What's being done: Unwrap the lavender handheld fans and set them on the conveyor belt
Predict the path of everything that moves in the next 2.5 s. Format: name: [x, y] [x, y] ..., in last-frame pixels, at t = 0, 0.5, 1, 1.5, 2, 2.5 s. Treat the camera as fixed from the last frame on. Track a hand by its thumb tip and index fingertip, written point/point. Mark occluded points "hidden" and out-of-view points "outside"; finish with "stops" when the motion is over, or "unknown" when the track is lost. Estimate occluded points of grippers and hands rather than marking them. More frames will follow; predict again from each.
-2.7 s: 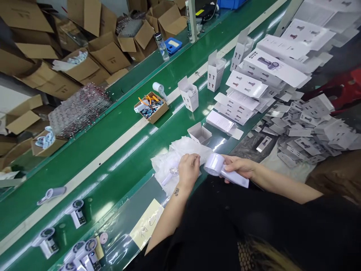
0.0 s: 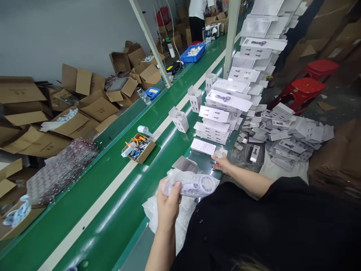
lavender handheld fan: [192, 185] [145, 165] [154, 134] [167, 134] [172, 135] [167, 134]
translucent white wrapping bag: [190, 184] [138, 166] [152, 134] [165, 133] [171, 134] [167, 133]
white product box: [205, 148] [191, 144] [174, 143] [173, 141] [175, 137] [170, 137]
left hand: [179, 182]/[174, 181] [130, 165]/[127, 168] [149, 134]/[140, 136] [163, 129]/[159, 132] [174, 137]/[174, 138] [155, 184]/[157, 186]
right hand: [211, 155]/[218, 152] [197, 149]/[200, 147] [173, 141]/[170, 139] [176, 143]/[172, 136] [177, 139]/[174, 132] [173, 137]/[166, 129]

